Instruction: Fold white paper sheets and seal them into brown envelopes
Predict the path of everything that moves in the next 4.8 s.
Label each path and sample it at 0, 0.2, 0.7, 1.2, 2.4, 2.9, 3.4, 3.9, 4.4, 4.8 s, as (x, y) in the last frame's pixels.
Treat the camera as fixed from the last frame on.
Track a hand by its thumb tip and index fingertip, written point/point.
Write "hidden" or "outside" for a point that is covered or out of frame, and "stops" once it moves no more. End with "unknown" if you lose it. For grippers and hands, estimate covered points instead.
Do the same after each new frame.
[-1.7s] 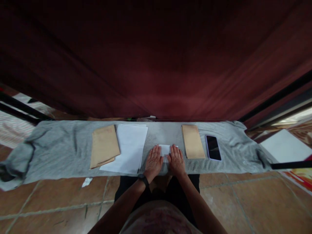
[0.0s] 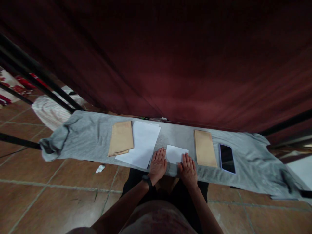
left hand: (165, 161)/(166, 151) (164, 161)/(166, 150) (173, 159)/(174, 151) (174, 158)/(172, 148) (172, 160)/(174, 151) (172, 159)/(175, 151) (172, 160)/(174, 151) stops
right hand: (180, 165)/(184, 155) (182, 165)/(184, 156) (175, 159)/(174, 150) (176, 160)/(176, 151) (181, 160)/(187, 153) (174, 160)/(175, 151) (179, 160)/(183, 151) (180, 161)/(183, 152) (176, 160)/(179, 151) (180, 160)/(186, 152)

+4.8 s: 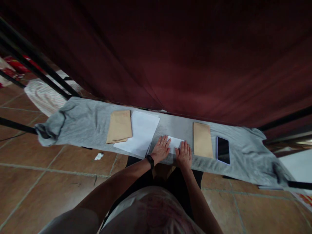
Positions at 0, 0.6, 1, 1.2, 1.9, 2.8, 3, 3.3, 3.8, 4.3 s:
brown envelope: (120, 125) (120, 125) (120, 125) (120, 125) (120, 125) (120, 125) (119, 124) (116, 125) (118, 126) (152, 138)
left hand: (169, 149)/(170, 140) (168, 148)/(168, 139) (168, 148)/(168, 139) (168, 149)/(168, 140) (173, 149)/(175, 140) (124, 131)/(112, 126) (123, 133)/(112, 129) (118, 133)/(105, 128) (115, 128)/(116, 130) (156, 144)/(156, 142)
right hand: (177, 150)/(183, 142) (173, 150)/(175, 143) (183, 150)/(188, 143) (181, 152)/(185, 144) (175, 149)/(176, 141) stops

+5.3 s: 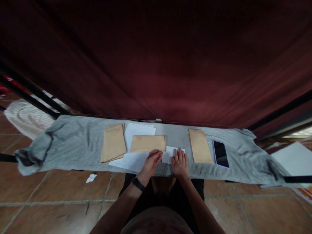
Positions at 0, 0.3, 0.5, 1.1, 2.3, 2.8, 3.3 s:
left hand: (159, 154)/(158, 152) (163, 157)/(163, 149) (158, 154)/(161, 148) (151, 152)/(158, 149) (170, 166)/(169, 155) (168, 168)/(168, 156) (176, 168)/(175, 155)
right hand: (173, 159)/(175, 150) (173, 159)/(175, 150) (173, 158)/(175, 150) (173, 159)/(175, 149) (179, 163)/(183, 153) (172, 161)/(173, 152) (177, 163)/(177, 154)

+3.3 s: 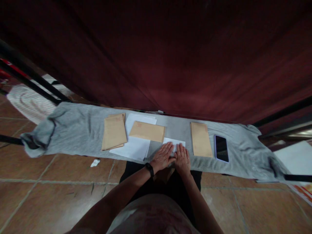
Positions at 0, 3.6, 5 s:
brown envelope: (147, 131) (158, 151) (148, 146)
left hand: (175, 160)/(174, 147) (154, 156)/(162, 143) (147, 154)/(150, 136)
right hand: (176, 155)/(177, 146) (177, 154)/(175, 153) (187, 152)/(184, 151)

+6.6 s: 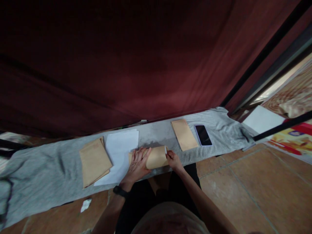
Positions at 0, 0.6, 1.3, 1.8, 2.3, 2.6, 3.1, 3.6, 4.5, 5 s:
brown envelope: (150, 158) (151, 157) (153, 153) (157, 146) (159, 146) (158, 147) stops
left hand: (150, 168)/(150, 149) (150, 166)/(151, 148) (154, 164)/(150, 147) (163, 159)/(162, 156) (158, 158)/(157, 156) (154, 159)/(154, 156) (163, 150)/(162, 142) (162, 144)/(161, 136) (165, 161)/(168, 151) (168, 172)/(168, 158)
right hand: (166, 155)/(164, 157) (166, 155)/(165, 155) (168, 154)/(167, 154) (170, 155)/(170, 154) (171, 157)/(172, 155) (172, 158)/(169, 152) (167, 162)/(163, 155) (167, 162)/(163, 155) (168, 163)/(164, 157) (168, 163)/(165, 160)

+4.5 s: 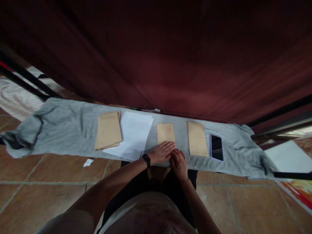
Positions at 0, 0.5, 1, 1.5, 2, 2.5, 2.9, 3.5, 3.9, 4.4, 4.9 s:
left hand: (171, 156)/(177, 148) (171, 167)/(175, 154) (168, 172)/(170, 162) (167, 171)/(174, 159) (167, 171)/(176, 157) (167, 172)/(172, 160) (166, 172)/(172, 160) (169, 141)/(173, 133) (165, 159)/(168, 151) (162, 157)/(168, 152) (161, 156)/(167, 151)
right hand: (173, 159)/(171, 152) (174, 159)/(171, 155) (169, 156)/(165, 149) (164, 141)/(161, 135) (164, 135)/(164, 127) (168, 152)/(166, 142) (172, 162)/(170, 152) (171, 163)/(170, 152) (174, 157)/(170, 153) (173, 157)/(169, 152) (168, 163)/(167, 154)

